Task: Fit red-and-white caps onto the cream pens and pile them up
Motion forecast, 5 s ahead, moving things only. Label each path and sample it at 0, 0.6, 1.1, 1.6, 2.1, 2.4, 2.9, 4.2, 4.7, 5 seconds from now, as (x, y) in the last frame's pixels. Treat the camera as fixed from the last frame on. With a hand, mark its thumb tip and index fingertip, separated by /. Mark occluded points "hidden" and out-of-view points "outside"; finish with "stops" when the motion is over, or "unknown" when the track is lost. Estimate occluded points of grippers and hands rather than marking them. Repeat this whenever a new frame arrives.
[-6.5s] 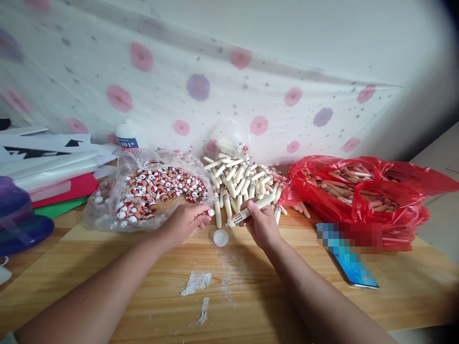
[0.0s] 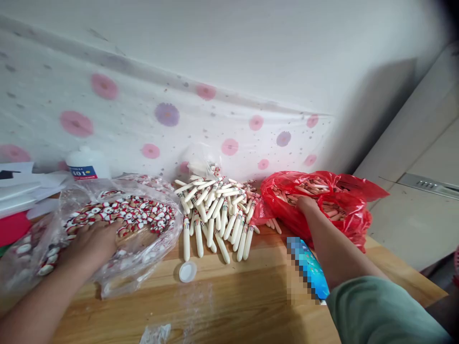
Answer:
cream pen: hidden hidden (296, 191) (203, 247) (200, 253) (212, 240) (216, 241) hidden hidden hidden
red-and-white pen cap: hidden hidden (152, 230) (157, 232) (162, 236) (170, 240) (178, 253) hidden hidden hidden

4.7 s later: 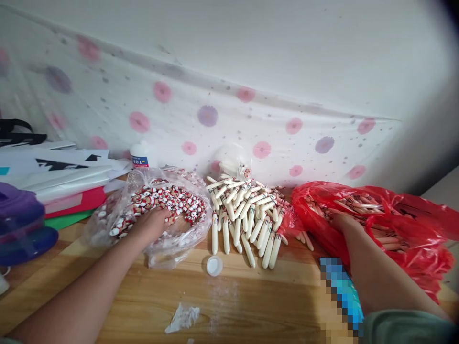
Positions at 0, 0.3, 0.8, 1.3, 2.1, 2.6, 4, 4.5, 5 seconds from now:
cream pen: hidden hidden (371, 231) (230, 249) (227, 251) (250, 241) (265, 213) hidden hidden
red-and-white pen cap: hidden hidden (182, 213) (198, 223) (198, 226) (209, 244) (241, 208) hidden hidden
left hand: (169, 221)/(168, 223) (171, 219)/(169, 220) (187, 216)/(186, 215) (199, 228)/(198, 225) (204, 232)/(204, 229) (211, 249)/(211, 252) (192, 224)/(195, 218) (169, 218)/(172, 213) (171, 215)/(171, 214)

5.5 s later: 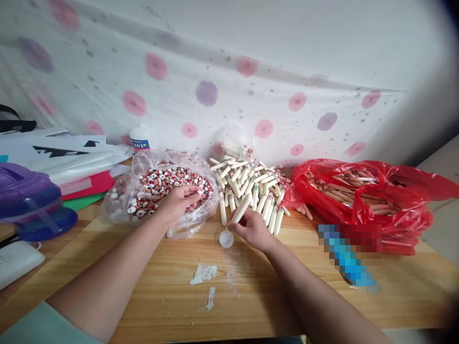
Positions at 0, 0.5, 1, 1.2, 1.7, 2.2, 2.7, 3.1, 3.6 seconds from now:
small white plastic lid: (227, 239) (224, 244) (222, 240) (222, 220) (231, 238) stops
cream pen: (240, 212) (234, 223) (245, 215) (260, 206) (253, 211) (247, 214) (243, 221) (251, 213) (258, 210)
red-and-white pen cap: (199, 192) (201, 192) (210, 202) (218, 208) (205, 199) (218, 212) stops
left hand: (204, 194)/(201, 191) (206, 196)/(204, 194) (215, 206)/(210, 203) (219, 209)/(216, 209) (207, 203)/(205, 202) (219, 216)/(217, 215) stops
right hand: (230, 223)/(232, 224) (225, 236)/(231, 238) (231, 225)/(234, 223) (247, 209)/(246, 208) (240, 220)/(243, 221) (245, 229)/(247, 230) (235, 233)/(240, 235) (238, 224)/(241, 225) (245, 213)/(246, 217)

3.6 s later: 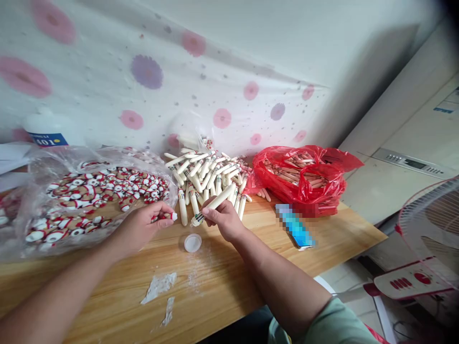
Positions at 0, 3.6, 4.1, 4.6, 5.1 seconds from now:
cream pen: hidden (291, 159) (197, 230) (200, 225) (199, 222)
red-and-white pen cap: hidden (146, 196) (156, 200) (159, 200) (164, 203)
left hand: (173, 218)/(171, 218) (147, 193)/(153, 195) (160, 201)/(160, 202) (163, 202)/(163, 204) (168, 207)/(167, 205)
right hand: (200, 211)/(203, 215) (279, 154)/(282, 158) (195, 222)/(201, 223) (193, 228)/(201, 233) (192, 224)/(201, 229)

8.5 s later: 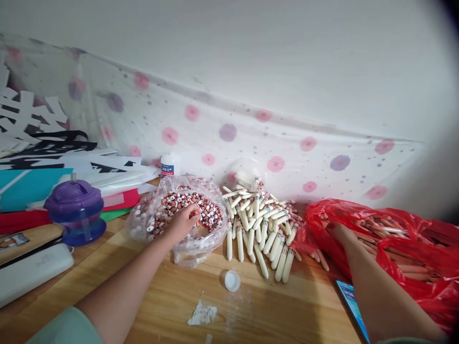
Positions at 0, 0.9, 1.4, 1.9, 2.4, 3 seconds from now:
cream pen: hidden (248, 260) (251, 258) (266, 239) (265, 246) (274, 201)
red-and-white pen cap: (196, 212) (225, 238) (226, 242) (231, 248) (234, 252) hidden
left hand: (201, 214)/(200, 215) (227, 243)/(224, 239) (229, 245)/(225, 241) (234, 252)/(229, 249) (235, 256)/(231, 256) (197, 218)/(198, 215)
right hand: (328, 213)/(335, 221) (235, 274)/(240, 274) (238, 267)/(243, 267) (253, 241)/(253, 243) (243, 249)/(246, 250) (273, 209)/(272, 199)

